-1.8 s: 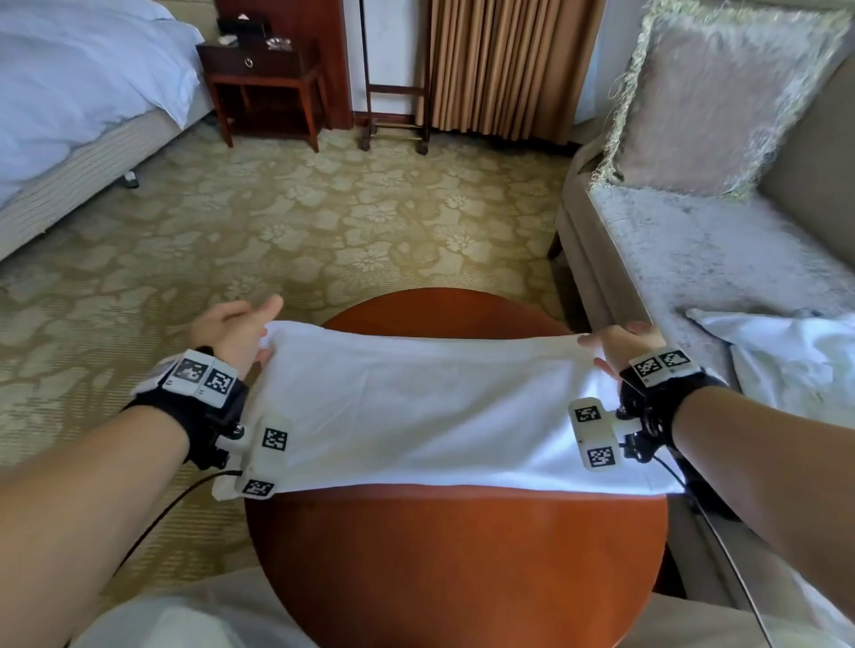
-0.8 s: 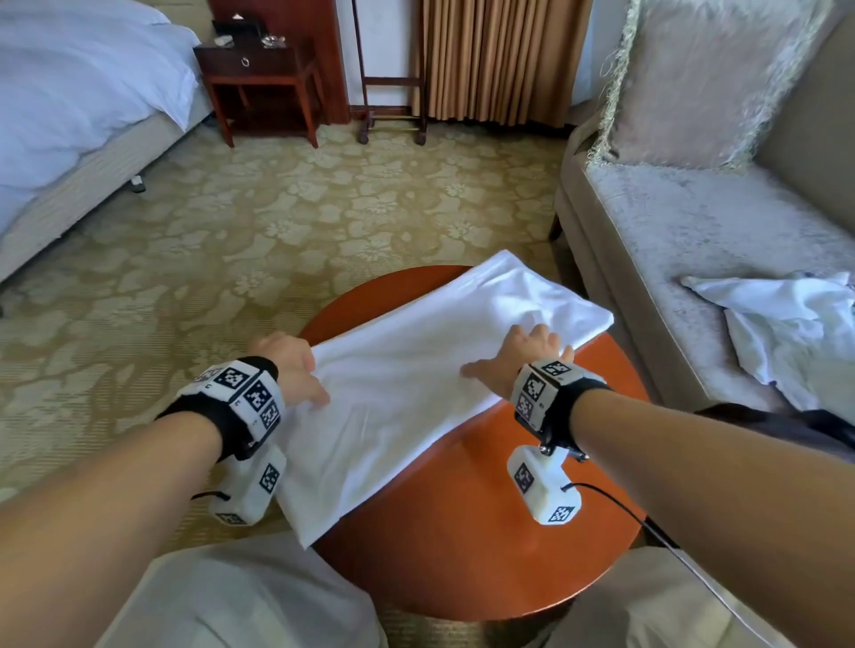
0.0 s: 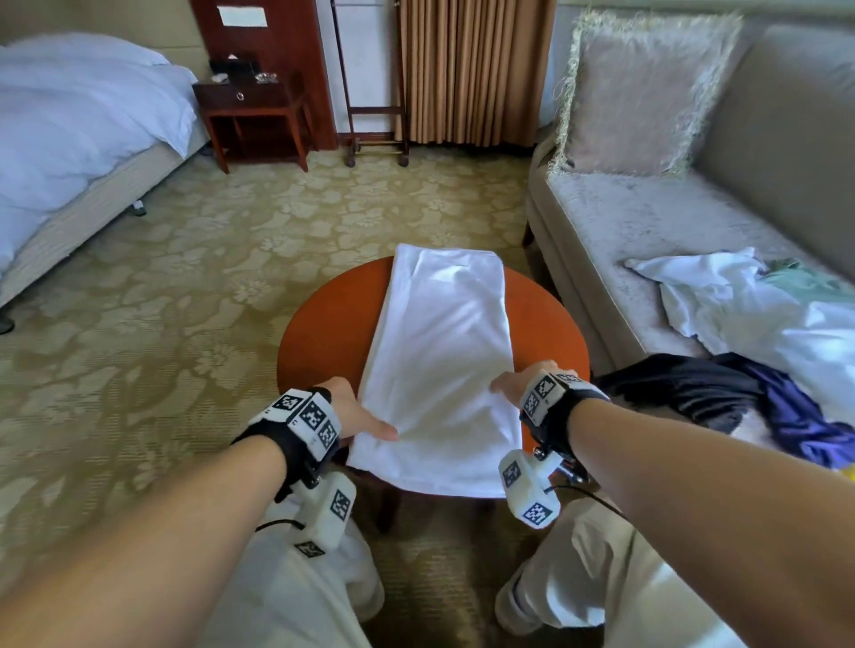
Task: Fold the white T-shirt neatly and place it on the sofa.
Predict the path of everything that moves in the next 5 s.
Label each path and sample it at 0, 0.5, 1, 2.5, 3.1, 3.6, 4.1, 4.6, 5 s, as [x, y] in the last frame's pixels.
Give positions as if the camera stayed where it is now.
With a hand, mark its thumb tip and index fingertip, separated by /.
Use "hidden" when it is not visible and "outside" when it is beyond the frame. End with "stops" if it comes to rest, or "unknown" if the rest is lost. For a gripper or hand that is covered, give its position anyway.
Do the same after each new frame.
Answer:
plain white T-shirt: [441, 361] [451, 378] [448, 404] [437, 361] [435, 360] [438, 371] [438, 389] [448, 387] [446, 384]
left hand: [403, 432]/[353, 420] [406, 466]/[381, 451] [390, 426]/[389, 403] [383, 294]/[370, 310] [394, 316]/[372, 329] [396, 419]/[364, 416] [385, 425]/[357, 414] [384, 397]/[378, 381] [372, 391]/[371, 375]
right hand: [490, 385]/[544, 381] [517, 473]/[522, 461] [571, 432]/[585, 444] [507, 278]/[507, 272] [487, 313]/[510, 313] [510, 391]/[527, 393] [514, 432]/[519, 432] [525, 399]/[502, 386] [506, 403]/[504, 390]

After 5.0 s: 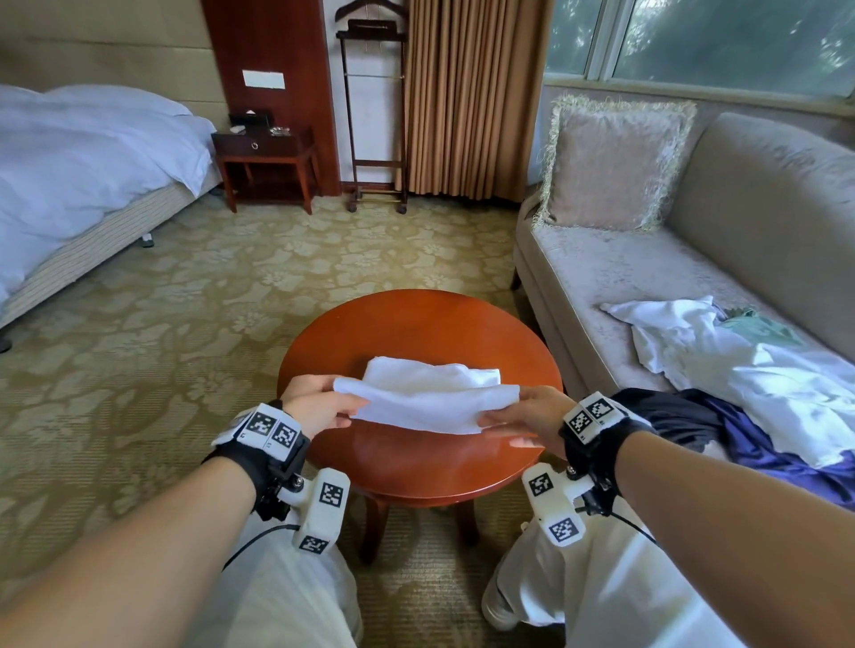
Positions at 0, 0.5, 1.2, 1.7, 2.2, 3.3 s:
plain white T-shirt: [430, 397] [426, 385] [432, 391] [429, 397] [439, 396] [794, 425]
left hand: [364, 401]/[364, 387] [370, 365]/[372, 365] [381, 369]/[360, 385] [407, 376]/[401, 365] [406, 386]/[371, 388] [735, 369]/[685, 372]
right hand: [482, 415]/[482, 405] [483, 372]/[498, 404] [496, 379]/[515, 389] [450, 392]/[465, 372] [481, 396]/[538, 386] outside

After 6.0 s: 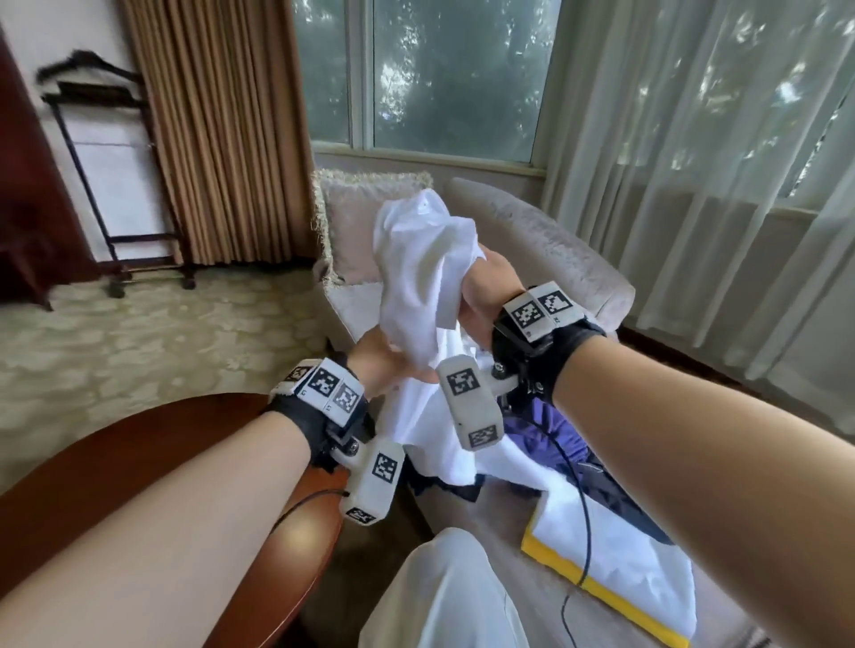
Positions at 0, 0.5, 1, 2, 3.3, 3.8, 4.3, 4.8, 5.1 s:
white T-shirt with I'M OK print: hidden [277, 388] [196, 522] [198, 539] [195, 559] [207, 583] [222, 600] [223, 589] [238, 574]

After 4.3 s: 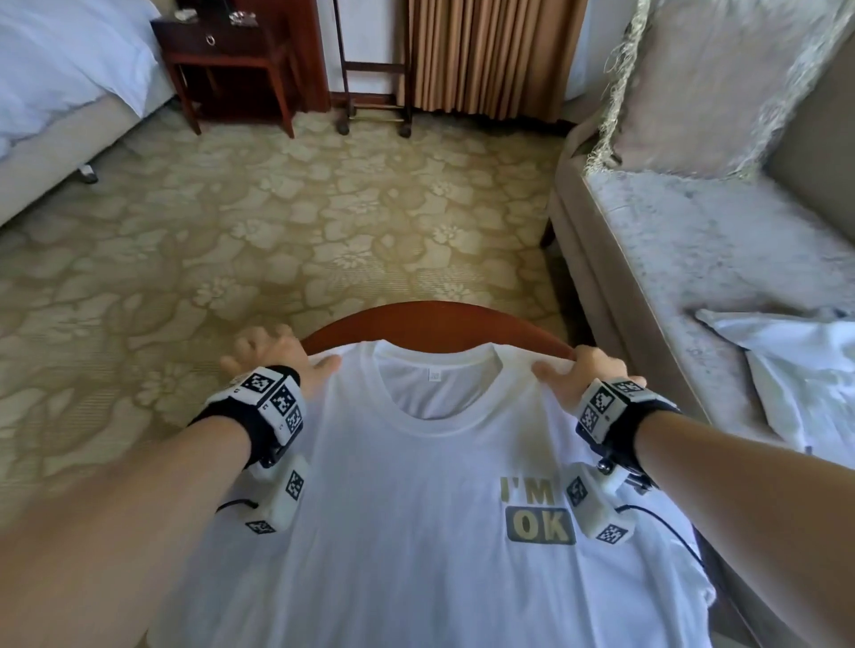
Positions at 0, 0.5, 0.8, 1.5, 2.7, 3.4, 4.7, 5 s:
white T-shirt with I'M OK print: [427, 521] [445, 553] [475, 561] [487, 581] [432, 580] [400, 606] [401, 610] [403, 602]
left hand: [336, 361]/[287, 357] [410, 407]/[364, 404] [545, 485]/[489, 468] [558, 493]/[509, 492] [147, 522]/[135, 520] [161, 519]/[182, 523] [291, 582]/[251, 589] [253, 529]/[256, 486]
right hand: [535, 362]/[567, 371] [644, 414]/[694, 409] [698, 512]/[691, 514] [693, 484]/[723, 480] [231, 584]/[289, 469] [248, 562]/[305, 451] [340, 478]/[393, 420] [280, 553]/[311, 459]

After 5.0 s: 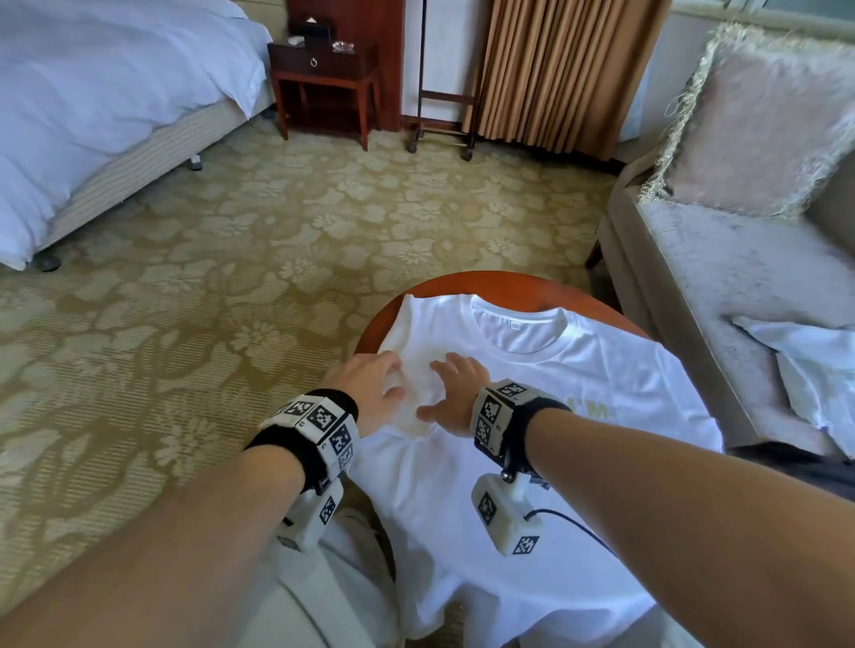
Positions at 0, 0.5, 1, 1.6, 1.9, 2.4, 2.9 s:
white T-shirt with I'M OK print: [501, 454] [502, 454] [542, 461] [537, 424] [538, 421] [553, 418] [570, 452]
left hand: [403, 386]/[399, 364] [410, 366]/[400, 334] [554, 364]/[519, 338] [719, 444]/[679, 385] [704, 444]/[665, 365] [709, 430]/[656, 366] [661, 339]/[630, 328]
right hand: [417, 408]/[434, 356] [446, 410]/[478, 350] [709, 413]/[719, 431] [716, 436]/[699, 463] [728, 437]/[703, 447] [772, 422]/[741, 419] [691, 402]/[692, 397]

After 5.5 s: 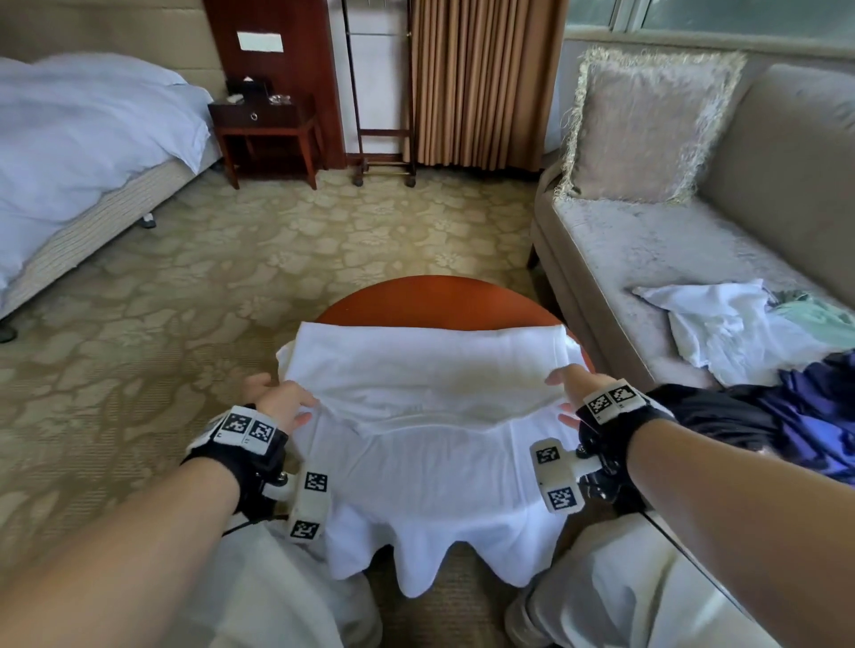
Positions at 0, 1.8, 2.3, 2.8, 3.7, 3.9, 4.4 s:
white T-shirt with I'M OK print: [430, 434] [437, 432] [433, 413] [432, 425] [428, 449] [428, 449] [419, 444]
left hand: [312, 406]/[310, 391] [308, 331]/[300, 325] [317, 297]/[299, 317] [303, 392]/[312, 416] [314, 476]/[294, 472] [299, 467]/[285, 468] [279, 476]/[264, 475]
right hand: [545, 375]/[561, 388] [560, 338]/[562, 339] [546, 314]/[577, 322] [577, 401]/[571, 411] [581, 495]/[587, 494] [585, 487]/[595, 497] [579, 466]/[582, 486]

